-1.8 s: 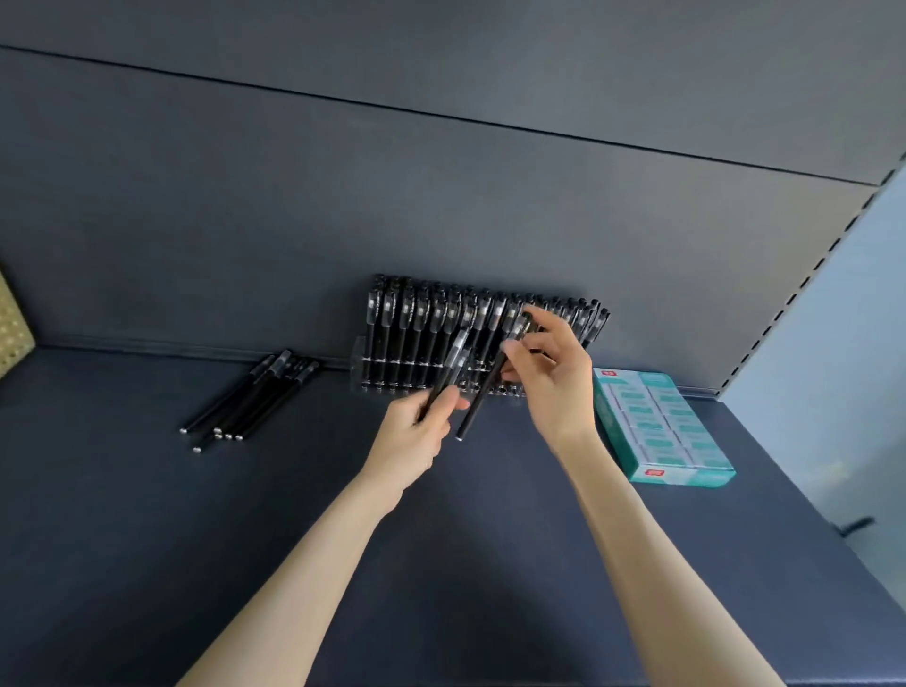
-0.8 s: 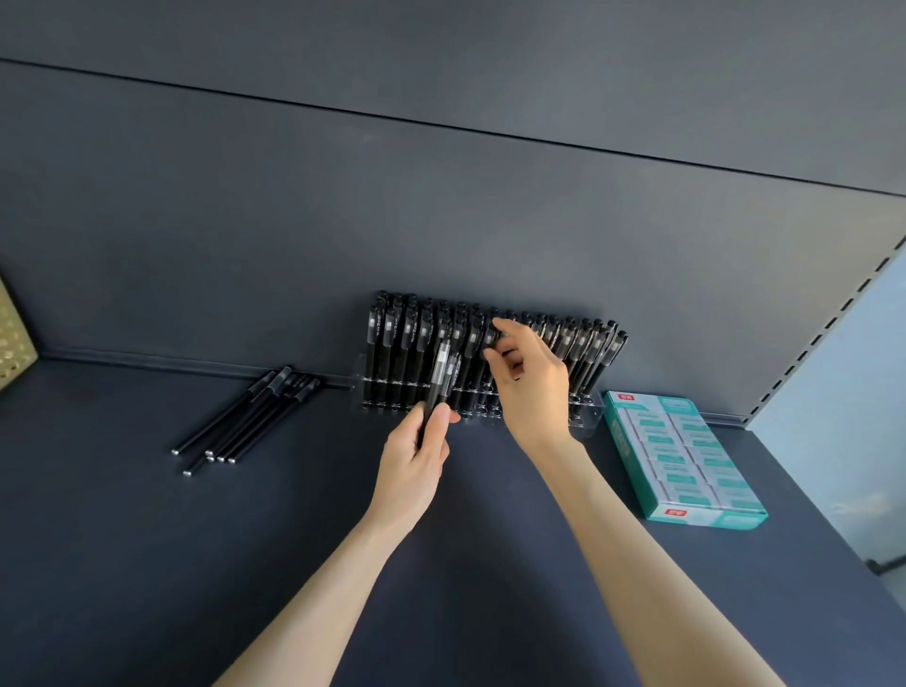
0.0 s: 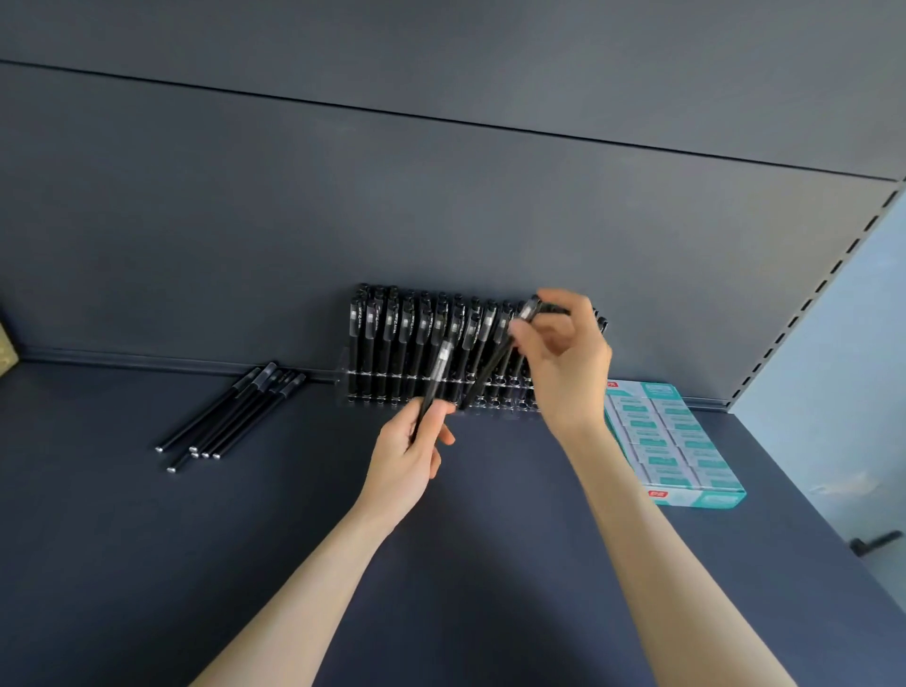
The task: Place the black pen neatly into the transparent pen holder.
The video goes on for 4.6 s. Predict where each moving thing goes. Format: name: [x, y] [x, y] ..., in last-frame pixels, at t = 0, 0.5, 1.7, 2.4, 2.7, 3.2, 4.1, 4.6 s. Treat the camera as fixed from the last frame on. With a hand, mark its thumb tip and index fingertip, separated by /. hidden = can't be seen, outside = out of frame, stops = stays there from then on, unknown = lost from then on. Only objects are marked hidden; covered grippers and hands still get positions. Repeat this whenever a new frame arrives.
black pen: [432, 388] [430, 383] [515, 346] [493, 359] [497, 360] hidden hidden hidden
black pen: hidden hidden hidden hidden hidden hidden [251, 410] [263, 394]
black pen: hidden hidden hidden hidden hidden hidden [212, 397] [189, 373]
black pen: hidden hidden hidden hidden hidden hidden [208, 391] [184, 364]
left hand: [440, 401]/[454, 417] [435, 396]/[439, 424] [406, 385]/[339, 364] [395, 372]/[336, 347] [397, 373]/[333, 346] [260, 411]/[243, 394] [205, 400]/[200, 380] [183, 373]/[168, 397]
right hand: [513, 318]/[535, 297] [493, 318]/[500, 292] [540, 319]/[547, 291] [506, 339]/[507, 311] [511, 341]/[511, 313] [395, 392]/[389, 393] [231, 400]/[276, 378] [250, 389]/[275, 377]

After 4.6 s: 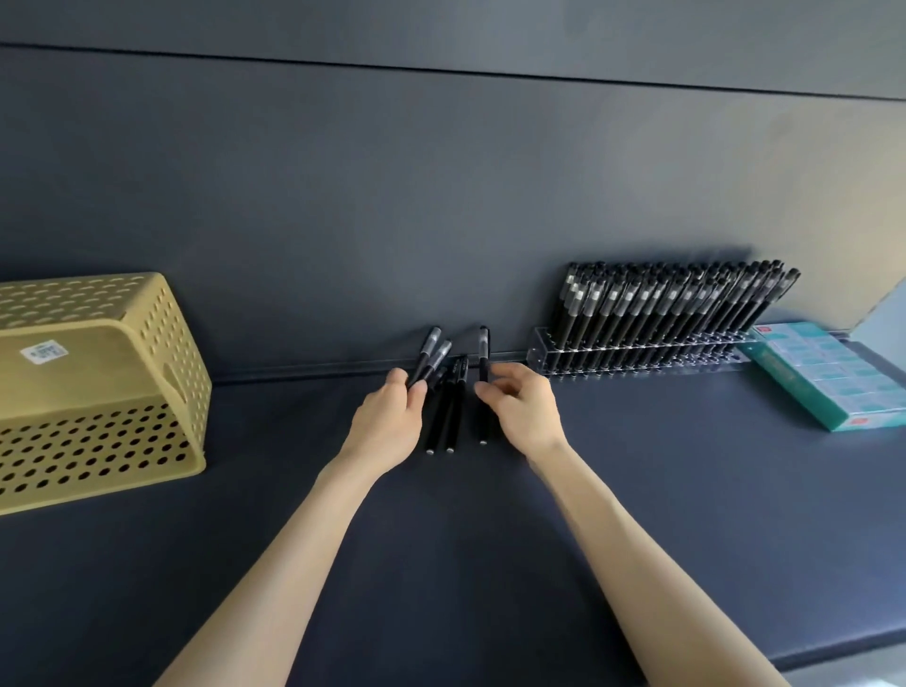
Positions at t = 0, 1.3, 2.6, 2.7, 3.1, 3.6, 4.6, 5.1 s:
black pen: [484, 384] [775, 298] hidden hidden hidden hidden hidden hidden
black pen: [425, 374] [696, 350] [735, 356] [742, 353] [755, 337] [769, 310] [734, 320] hidden
black pen: [418, 365] [689, 346] [727, 350] [725, 353] [721, 353] [710, 349] [720, 355] [751, 358]
left hand: [419, 375]/[410, 400] [705, 362]/[698, 377] [731, 367]/[752, 380] [744, 372]/[728, 387] [734, 375]/[740, 392] [723, 371]/[719, 384] [727, 373]/[725, 394] [744, 381]/[760, 379]
right hand: [477, 381]/[486, 366] [778, 282]/[802, 246] [754, 333]/[750, 319] [752, 342]/[760, 326] [762, 323]/[763, 292] [787, 291]/[811, 250] [741, 311]/[743, 277] [763, 331]/[773, 309]

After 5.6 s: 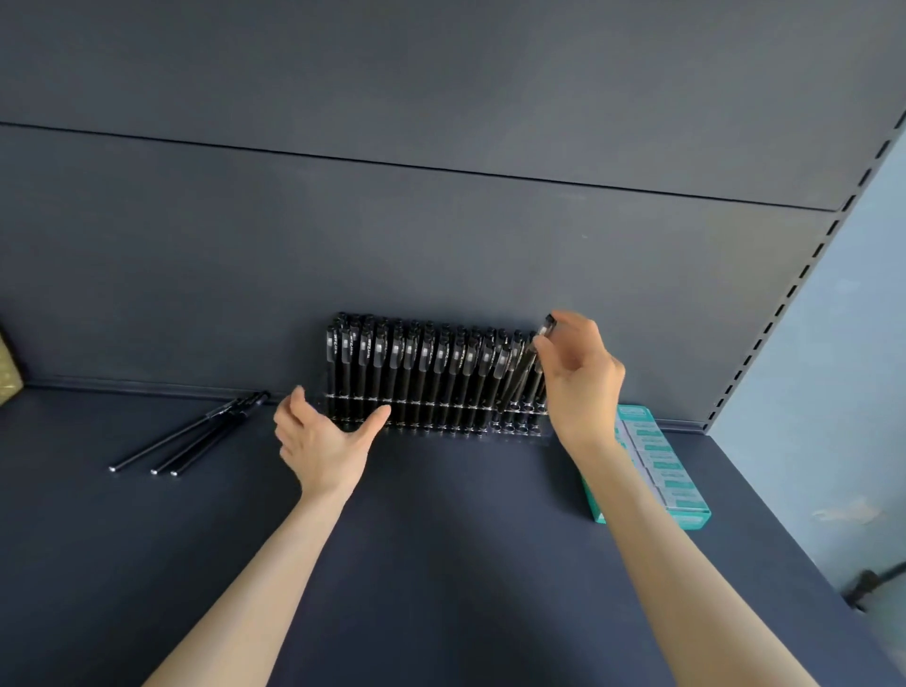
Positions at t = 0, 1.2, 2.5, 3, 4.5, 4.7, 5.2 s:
black pen: [524, 367] [513, 389] hidden hidden hidden hidden hidden
black pen: [217, 438] [217, 438] [195, 434] [204, 431] [545, 363] [540, 380] [538, 389]
black pen: [201, 439] [201, 439] [155, 416] [179, 397] [476, 396] [485, 396] [496, 404]
black pen: [173, 436] [173, 436] [139, 417] [153, 403] [466, 410] [475, 412] [484, 418]
left hand: [383, 406]/[300, 388] [366, 401]/[302, 382] [176, 425]/[174, 408] [177, 416]/[174, 419] [480, 416]/[467, 419] [485, 415]/[473, 418] [494, 427]/[487, 448]
right hand: [541, 336]/[547, 316] [520, 371]/[520, 354] [221, 422]/[253, 398] [245, 420]/[260, 400] [547, 344]/[561, 317] [540, 358]/[545, 333] [536, 367]/[538, 344]

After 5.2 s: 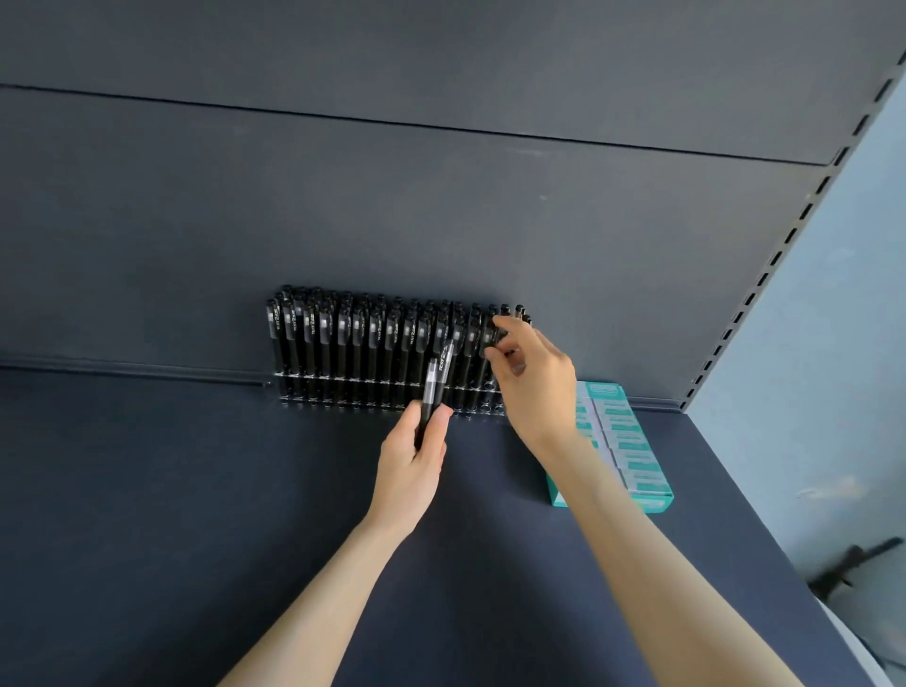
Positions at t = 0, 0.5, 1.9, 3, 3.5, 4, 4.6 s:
black pen: [440, 382] [473, 388] [496, 368] hidden hidden hidden hidden
black pen: [426, 398] [440, 406] [448, 396] [526, 350] [513, 359] [510, 368] [511, 369]
left hand: [444, 406]/[438, 428] [460, 418]/[468, 431] [451, 409]/[459, 426] [343, 381]/[241, 367] [341, 372]/[257, 361] stops
right hand: [492, 342]/[494, 318] [492, 362]/[491, 331] [513, 348]/[513, 324] [545, 325]/[554, 296] [535, 333]/[537, 307] [528, 348]/[526, 323] [530, 351]/[527, 325]

